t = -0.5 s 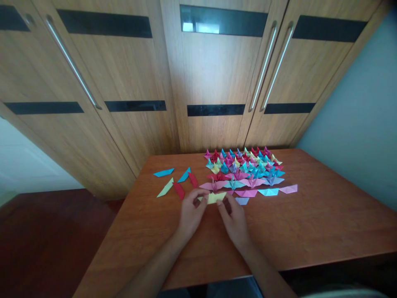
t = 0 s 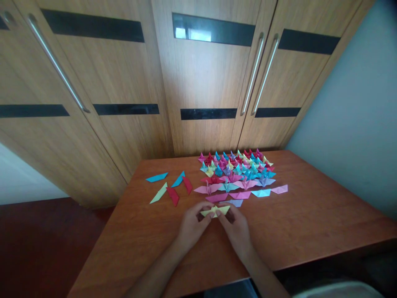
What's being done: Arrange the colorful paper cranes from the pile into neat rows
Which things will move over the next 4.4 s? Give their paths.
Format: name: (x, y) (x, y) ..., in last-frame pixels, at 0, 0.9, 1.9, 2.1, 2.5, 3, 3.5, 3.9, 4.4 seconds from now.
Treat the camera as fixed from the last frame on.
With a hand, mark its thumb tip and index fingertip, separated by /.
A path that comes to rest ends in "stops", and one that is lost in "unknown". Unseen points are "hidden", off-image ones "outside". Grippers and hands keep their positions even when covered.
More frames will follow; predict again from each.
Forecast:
yellow folded paper piece: (215, 211) (255, 203) stops
light green folded paper piece: (159, 194) (159, 194) (159, 194) (159, 194) (161, 191) (157, 193) (155, 188) (184, 193) (220, 219)
left hand: (213, 214)/(215, 208) (206, 217)/(214, 212) (198, 208)/(204, 203) (177, 194)/(180, 190) (160, 193)/(157, 191) (158, 196)/(157, 193) (157, 193)/(156, 192) (183, 199)/(186, 199) (217, 221)/(220, 229)
right hand: (219, 211)/(218, 208) (260, 202)/(265, 198) (225, 210)/(220, 207) (213, 220)/(207, 221) (215, 219)/(208, 221) (215, 219)/(208, 220) (215, 219)/(208, 220) (214, 217)/(209, 219) (222, 214)/(221, 221)

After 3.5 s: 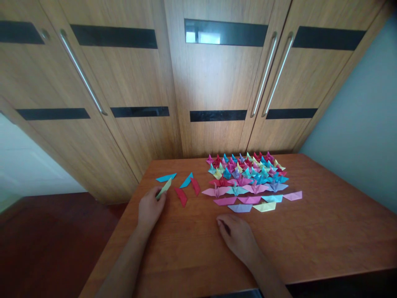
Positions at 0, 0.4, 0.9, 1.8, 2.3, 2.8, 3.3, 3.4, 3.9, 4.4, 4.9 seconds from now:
light green folded paper piece: (165, 188) (193, 195) (230, 223) (291, 206) stops
left hand: (166, 192)/(166, 191) (191, 200)/(195, 200) (225, 225)/(229, 233) (225, 218)/(230, 223) (226, 217)/(230, 224) (226, 218)/(231, 225) (199, 197)/(202, 197) (190, 196)/(192, 192) (181, 198)/(177, 189) (179, 198)/(178, 184) (180, 195)/(179, 194)
right hand: (223, 222)/(216, 223) (222, 221)/(217, 221) (230, 218)/(230, 225) (297, 206)/(301, 208) (293, 203)/(299, 208) (295, 199)/(299, 196) (220, 220)/(216, 225) (220, 222)/(216, 227) stops

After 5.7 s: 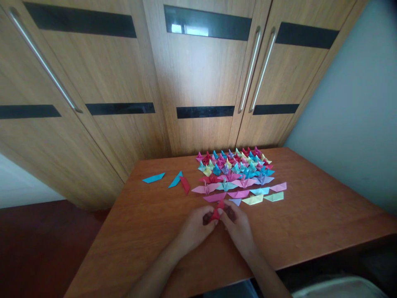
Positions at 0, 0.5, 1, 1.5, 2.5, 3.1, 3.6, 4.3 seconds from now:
red folded paper piece: (218, 210) (238, 218) (284, 212) (290, 205) (287, 201) stops
blue folded paper piece: (176, 180) (176, 180) (176, 180) (176, 180) (176, 180) (176, 180) (176, 179) (215, 193)
left hand: (217, 221)/(219, 223) (219, 222)/(220, 225) (219, 223)/(222, 226) (219, 224)/(223, 228) (218, 225)/(223, 228) (173, 191)/(175, 184) (175, 183)/(173, 183) (210, 198)/(210, 196)
right hand: (220, 210)/(218, 206) (243, 217)/(240, 216) (289, 212)/(293, 209) (292, 205)/(298, 202) (295, 200)/(299, 200) (233, 220)/(230, 213) (230, 223)/(225, 223) (233, 219)/(229, 213)

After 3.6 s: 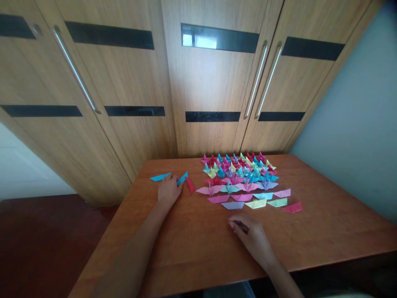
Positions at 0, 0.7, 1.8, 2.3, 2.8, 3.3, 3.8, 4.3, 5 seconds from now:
blue folded paper piece: (182, 179) (219, 193) (275, 211) stops
left hand: (181, 183)/(179, 182) (214, 197)/(215, 196) (292, 252)/(286, 226) (292, 250)/(283, 227) (288, 251)/(279, 230) (286, 253)/(278, 232) (213, 200)/(219, 191) (159, 179)/(154, 175) (163, 183)/(163, 180)
right hand: (233, 223)/(228, 223) (236, 219)/(232, 213) (284, 218)/(282, 213) (283, 220)/(280, 215) (291, 217)/(289, 210) (291, 216)/(290, 213) (251, 218)/(246, 215) (220, 228)/(212, 228) (221, 226)/(213, 224)

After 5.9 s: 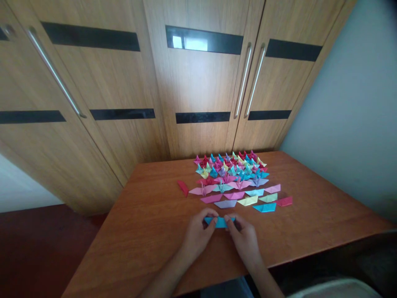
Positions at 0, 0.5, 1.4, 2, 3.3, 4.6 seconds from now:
blue folded paper piece: (220, 222) (236, 219) (242, 210) stops
red folded paper piece: (184, 188) (184, 188) (184, 188) (184, 188) (173, 188) (217, 214)
left hand: (216, 220)/(219, 219) (245, 250)/(245, 229) (256, 242)/(251, 218) (215, 217)/(216, 215) (168, 191)/(170, 190) (204, 218)/(212, 207)
right hand: (227, 217)/(225, 225) (246, 215)/(245, 213) (251, 219)/(247, 212) (233, 219)/(226, 214) (210, 226)/(202, 227) (225, 213)/(226, 222)

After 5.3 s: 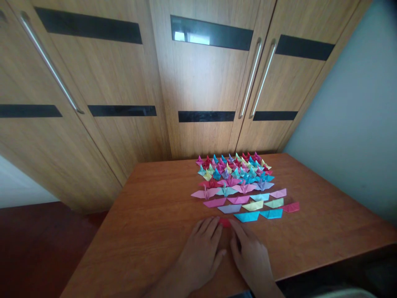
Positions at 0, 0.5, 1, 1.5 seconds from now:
left hand: (226, 253)/(227, 227) (228, 252)/(227, 226) (208, 223)/(213, 205) (172, 187)/(178, 193)
right hand: (237, 236)/(230, 221) (236, 240)/(228, 224) (214, 213)/(208, 221) (172, 192)/(166, 207)

